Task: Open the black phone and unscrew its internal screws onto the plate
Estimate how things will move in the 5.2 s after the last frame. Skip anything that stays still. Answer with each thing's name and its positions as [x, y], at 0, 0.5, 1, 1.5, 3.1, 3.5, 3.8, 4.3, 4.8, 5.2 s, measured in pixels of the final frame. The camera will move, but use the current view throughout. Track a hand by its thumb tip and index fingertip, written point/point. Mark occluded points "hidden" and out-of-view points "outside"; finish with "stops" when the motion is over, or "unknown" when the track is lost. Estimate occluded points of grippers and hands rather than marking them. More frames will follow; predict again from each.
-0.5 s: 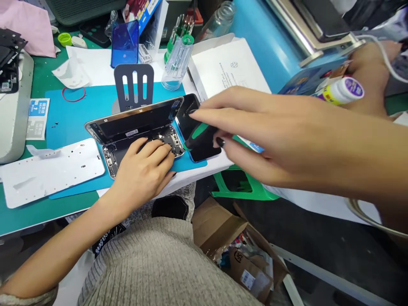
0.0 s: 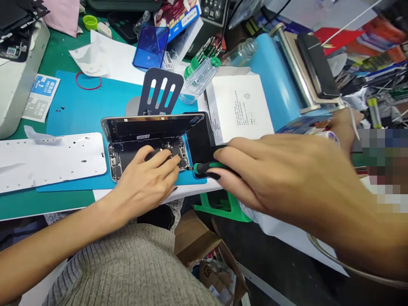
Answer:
green and black screwdriver: [209, 169] [215, 165] [211, 164] [213, 164] [203, 167] [210, 168] [116, 172] [91, 169] [113, 179] [143, 210]
left hand: [178, 179]/[177, 170] [177, 182]/[176, 172] [175, 183]/[176, 171] [174, 184]/[175, 170] [174, 185]/[176, 171] [170, 188]/[172, 177] [152, 215]/[151, 205] [59, 191]/[48, 188] [72, 178]/[77, 184] [100, 185]/[107, 196]
right hand: [217, 167]/[224, 169] [220, 160]/[223, 154] [227, 164]/[211, 156] [224, 162]/[208, 155] [209, 157]/[204, 150] [207, 170]/[203, 163] [132, 171]/[119, 158] [104, 168]/[89, 161] [129, 180]/[115, 173] [159, 216]/[145, 215]

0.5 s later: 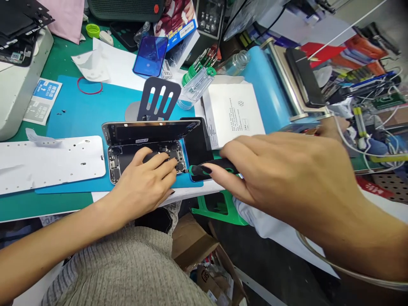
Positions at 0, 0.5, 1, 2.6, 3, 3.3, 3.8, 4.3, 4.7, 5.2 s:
green and black screwdriver: [210, 169] [207, 168] [208, 168] [199, 171] [205, 172] [116, 175] [92, 171] [113, 181] [142, 211] [194, 222]
left hand: [175, 185]/[174, 175] [173, 186]/[173, 174] [172, 187]/[173, 174] [171, 188]/[173, 174] [168, 191]/[170, 180] [150, 217]/[149, 207] [59, 193]/[48, 190] [73, 180]/[77, 186] [100, 187]/[106, 198] [153, 187]/[149, 199]
right hand: [215, 164]/[218, 159] [221, 168]/[207, 160] [219, 166]/[204, 160] [205, 161]/[200, 155] [203, 173]/[199, 167] [132, 174]/[120, 162] [105, 171]/[91, 163] [129, 183]/[116, 175] [157, 217]/[144, 216] [226, 244]/[201, 248]

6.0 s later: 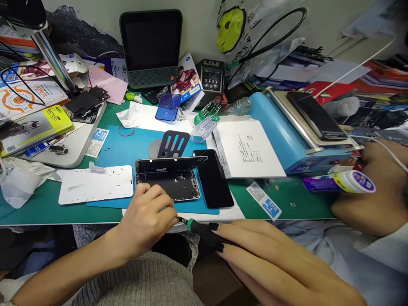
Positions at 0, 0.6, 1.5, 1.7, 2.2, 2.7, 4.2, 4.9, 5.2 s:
green and black screwdriver: [207, 235] [216, 198] [204, 184] [204, 184] [202, 184] [201, 183] [193, 187] [192, 182] [189, 181]
left hand: [180, 210]/[173, 216] [182, 222]/[172, 198] [147, 203]/[140, 192] [147, 203]/[140, 192] [148, 203]/[139, 193] [147, 203]/[139, 192] [147, 204]/[138, 192] stops
right hand: [236, 254]/[217, 254] [233, 206]/[222, 202] [215, 187]/[203, 184] [215, 188]/[204, 182] [215, 189]/[204, 183] [213, 188]/[202, 183] [207, 192]/[197, 189] [198, 174]/[196, 171] [196, 178]/[185, 172]

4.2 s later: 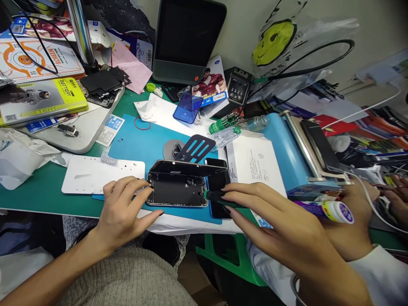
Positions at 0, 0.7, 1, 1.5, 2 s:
green and black screwdriver: [219, 196] [215, 190] [215, 190] [216, 184] [215, 194]
right hand: [233, 204]/[224, 199] [226, 184]/[220, 180] [224, 188]/[209, 179] [222, 185]/[218, 174] [222, 197]/[214, 175]

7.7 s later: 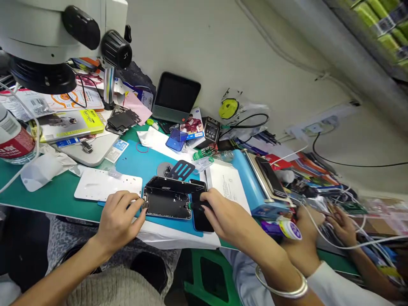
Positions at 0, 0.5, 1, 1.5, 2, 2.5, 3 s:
green and black screwdriver: [199, 206] [203, 207] [154, 193] [157, 191] [152, 186] [161, 190] [180, 206]
left hand: [142, 207]/[144, 203] [132, 205]/[134, 202] [118, 201]/[119, 199] [121, 200]/[120, 198] [122, 199]/[121, 198] [124, 193]/[122, 190] [140, 199]/[145, 201]
right hand: [205, 204]/[200, 201] [209, 206]/[204, 203] [160, 196]/[156, 194] [163, 195]/[161, 188] [156, 190]/[155, 184] [166, 195]/[167, 187] [185, 211]/[188, 204]

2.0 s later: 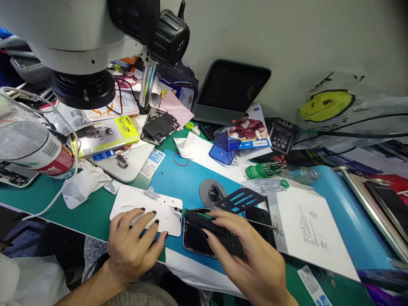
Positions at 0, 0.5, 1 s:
green and black screwdriver: [205, 223] [217, 231] [248, 261]
left hand: [161, 227]/[159, 226] [164, 223]/[162, 218] [186, 236]/[195, 242]
right hand: [210, 229]/[211, 222] [225, 239]/[230, 231] [257, 270]/[267, 265]

